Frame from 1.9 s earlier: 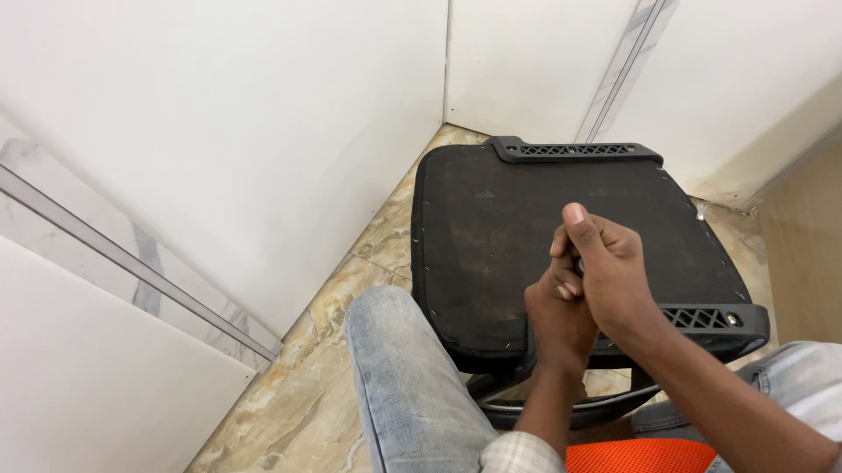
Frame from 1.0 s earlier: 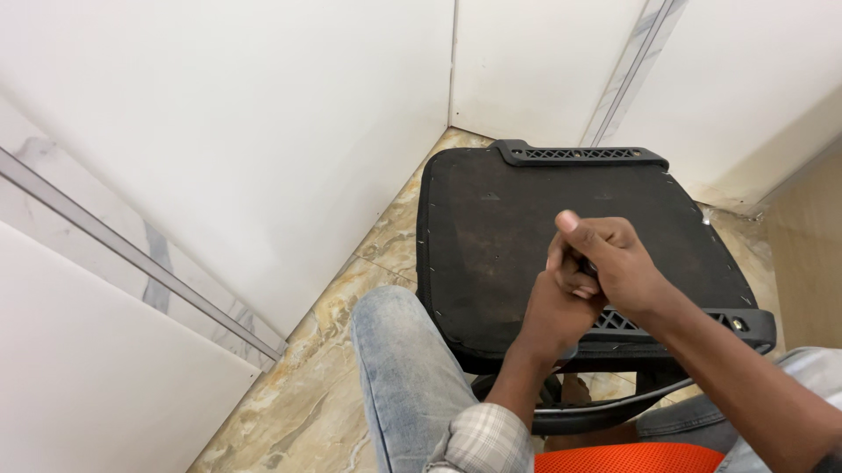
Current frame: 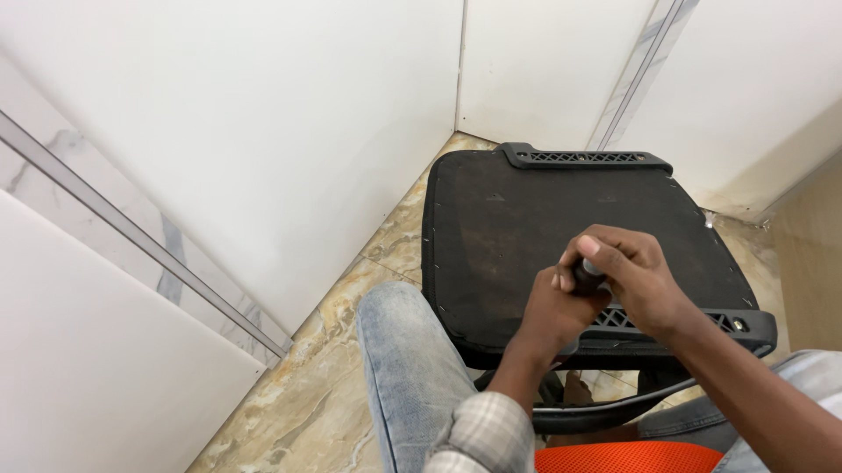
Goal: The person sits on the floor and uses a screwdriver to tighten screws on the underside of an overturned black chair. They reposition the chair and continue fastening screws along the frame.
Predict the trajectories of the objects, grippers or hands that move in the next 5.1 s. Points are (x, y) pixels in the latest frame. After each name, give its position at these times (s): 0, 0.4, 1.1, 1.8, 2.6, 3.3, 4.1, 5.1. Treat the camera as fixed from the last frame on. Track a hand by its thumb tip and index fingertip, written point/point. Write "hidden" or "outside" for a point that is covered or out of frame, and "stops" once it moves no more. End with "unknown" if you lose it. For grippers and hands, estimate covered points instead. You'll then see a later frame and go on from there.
black chair seat with armrests: (576, 247) (576, 247) (576, 247) (580, 242) (606, 259) (624, 275) (632, 298) (607, 271)
screwdriver with red and black handle: (587, 276) (600, 283) (566, 261) (717, 295) (733, 420) (723, 384) hidden (813, 401)
left hand: (613, 291)/(610, 288) (611, 294)/(595, 290) (595, 277)/(589, 280) (589, 343)/(553, 296) (510, 284)/(513, 270) (568, 317)/(522, 274) (515, 284)/(458, 261) (589, 290)/(553, 257)
right hand: (590, 241)/(572, 268) (628, 216)/(592, 253) (531, 262)/(528, 248) (758, 323)/(735, 331) (667, 325)/(670, 324) (662, 296)/(658, 292) (730, 336)/(739, 368) (700, 333)/(720, 364)

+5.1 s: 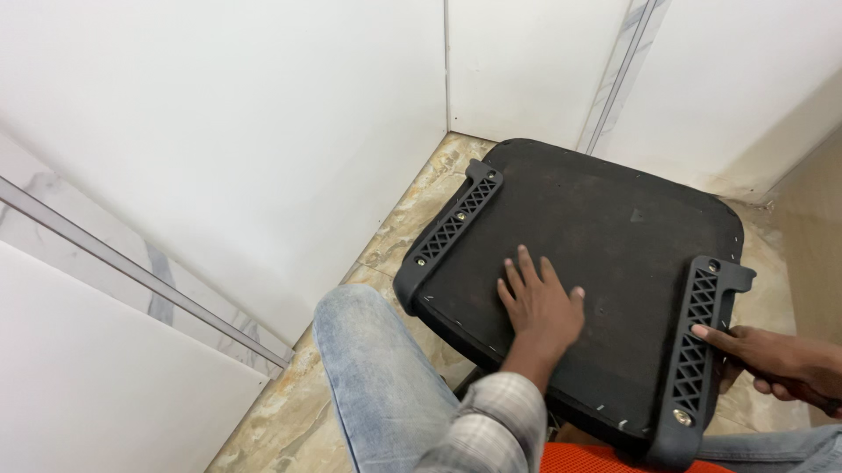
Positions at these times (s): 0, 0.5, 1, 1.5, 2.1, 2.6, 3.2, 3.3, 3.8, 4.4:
black chair seat with armrests: (585, 273) (591, 269) (582, 270) (577, 253) (583, 254) (589, 249) (581, 244) (577, 246) (574, 256) (564, 258)
screwdriver with red and black handle: (818, 398) (803, 426) (831, 407) (798, 367) (748, 305) (687, 344) (671, 341) (664, 342) (696, 342) (653, 341)
left hand: (573, 293)/(537, 261) (582, 291)/(564, 277) (696, 431)/(644, 328) (592, 419)/(574, 338) (556, 391)/(549, 337) (607, 362)/(595, 347) (583, 360)/(575, 359) (582, 363)/(575, 352) (595, 374)/(578, 339) (598, 356)/(590, 352)
right hand: (697, 330)/(721, 362) (675, 361)/(729, 407) (713, 362)/(723, 334) (657, 362)/(659, 305) (765, 259)/(775, 242) (711, 322)/(722, 319) (698, 324)/(710, 311) (700, 324)/(713, 311) (748, 325)/(763, 306) (681, 330)/(699, 314)

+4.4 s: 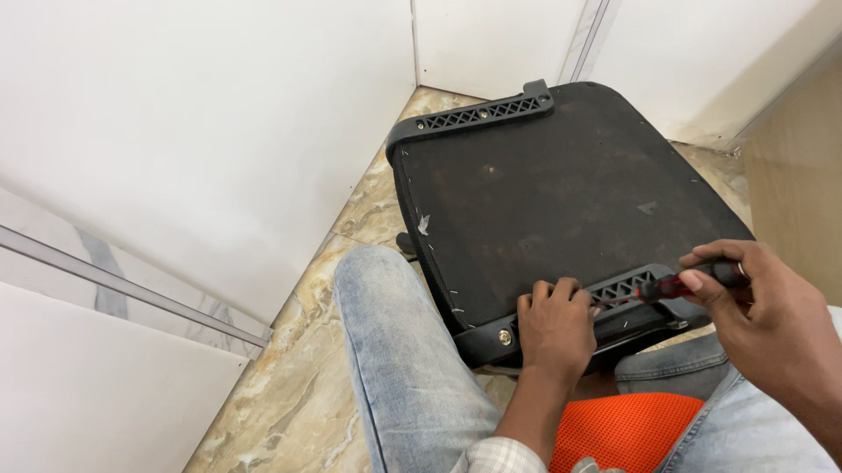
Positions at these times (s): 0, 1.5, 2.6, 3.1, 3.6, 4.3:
left hand: (596, 308)/(587, 304) (604, 300)/(590, 296) (602, 310)/(588, 302) (599, 306)/(583, 297) (599, 321)/(582, 274) (620, 306)/(595, 268)
right hand: (689, 276)/(704, 258) (669, 297)/(680, 264) (660, 301)/(666, 240) (653, 282)/(667, 253) (676, 284)/(697, 250) (677, 302)/(677, 274)

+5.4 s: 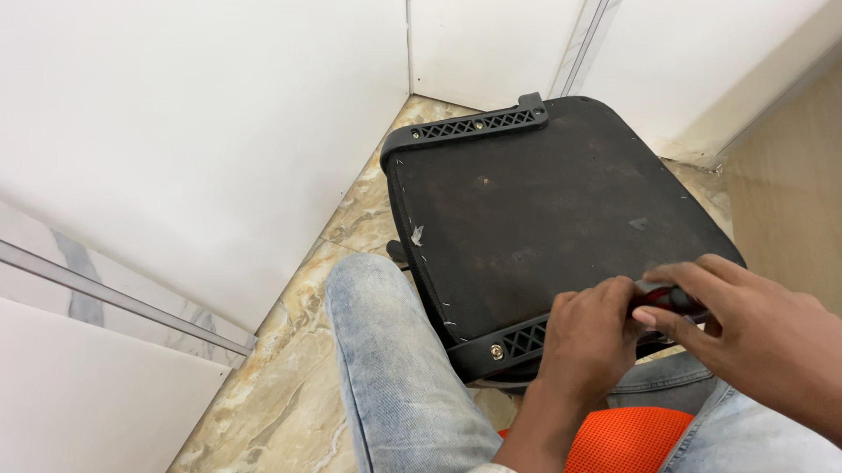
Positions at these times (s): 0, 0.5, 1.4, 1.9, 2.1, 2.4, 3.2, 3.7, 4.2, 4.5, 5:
screwdriver with red and black handle: (647, 300) (645, 296) (596, 310) (674, 317) (694, 319) (719, 321) (693, 311) (688, 302) (694, 312) stops
left hand: (644, 317)/(635, 303) (636, 317)/(626, 299) (556, 339)/(553, 314) (534, 319)/(525, 309) (511, 315)/(512, 305) (506, 308)/(503, 291) (618, 320)/(613, 311) (624, 329)/(607, 320) (626, 328)/(614, 319) (635, 336)/(617, 327) (623, 334)/(616, 330)
right hand: (647, 311)/(665, 282) (620, 293)/(632, 276) (584, 292)/(597, 276) unknown

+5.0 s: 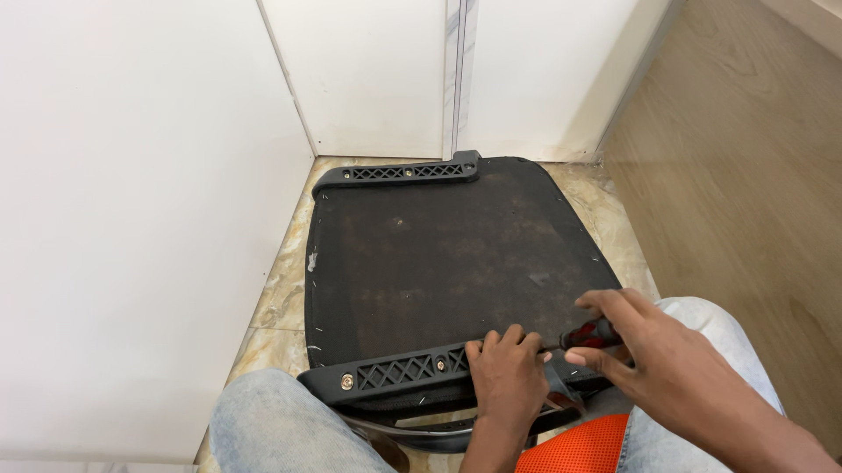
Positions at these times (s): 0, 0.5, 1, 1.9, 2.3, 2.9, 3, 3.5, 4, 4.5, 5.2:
screwdriver with red and black handle: (579, 338) (585, 335) (619, 329) (602, 332) (610, 334) (583, 319) (584, 328) (581, 331) (579, 335) (580, 333) (586, 340)
left hand: (544, 355)/(538, 352) (597, 350)/(599, 329) (630, 324)/(617, 338) (620, 347)/(610, 336) (609, 353)/(601, 334) (578, 338)/(573, 304) (577, 343)/(578, 312) (578, 349)/(576, 312) (587, 345)/(573, 329) (573, 350)/(578, 335) (570, 361)/(581, 339)
right hand: (573, 354)/(598, 321) (576, 351)/(600, 345) (577, 311)/(581, 316) (595, 327)/(620, 313) (614, 343)/(639, 320) (567, 330)/(578, 300) (570, 340)/(586, 311) (578, 339)/(587, 325) (575, 338)/(606, 332) (574, 352)/(583, 324) (577, 359)/(596, 347)

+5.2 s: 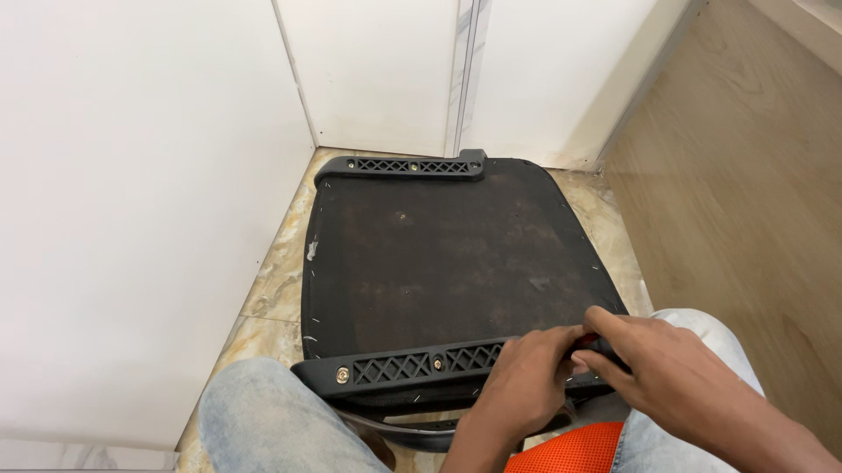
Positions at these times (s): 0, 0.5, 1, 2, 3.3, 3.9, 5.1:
screwdriver with red and black handle: (588, 343) (584, 349) (558, 349) (588, 339) (574, 364) (568, 375) (588, 350)
left hand: (572, 363)/(583, 342) (573, 360)/(572, 341) (550, 362)/(556, 351) (576, 358)/(582, 349) (566, 370)/(568, 359) (565, 377)/(565, 366) (591, 359)/(584, 343)
right hand: (579, 362)/(599, 351) (584, 369)/(618, 348) (570, 389)/(567, 380) (569, 296)/(559, 313) (586, 308)/(575, 352) (566, 323)/(576, 375) (604, 299)/(591, 337)

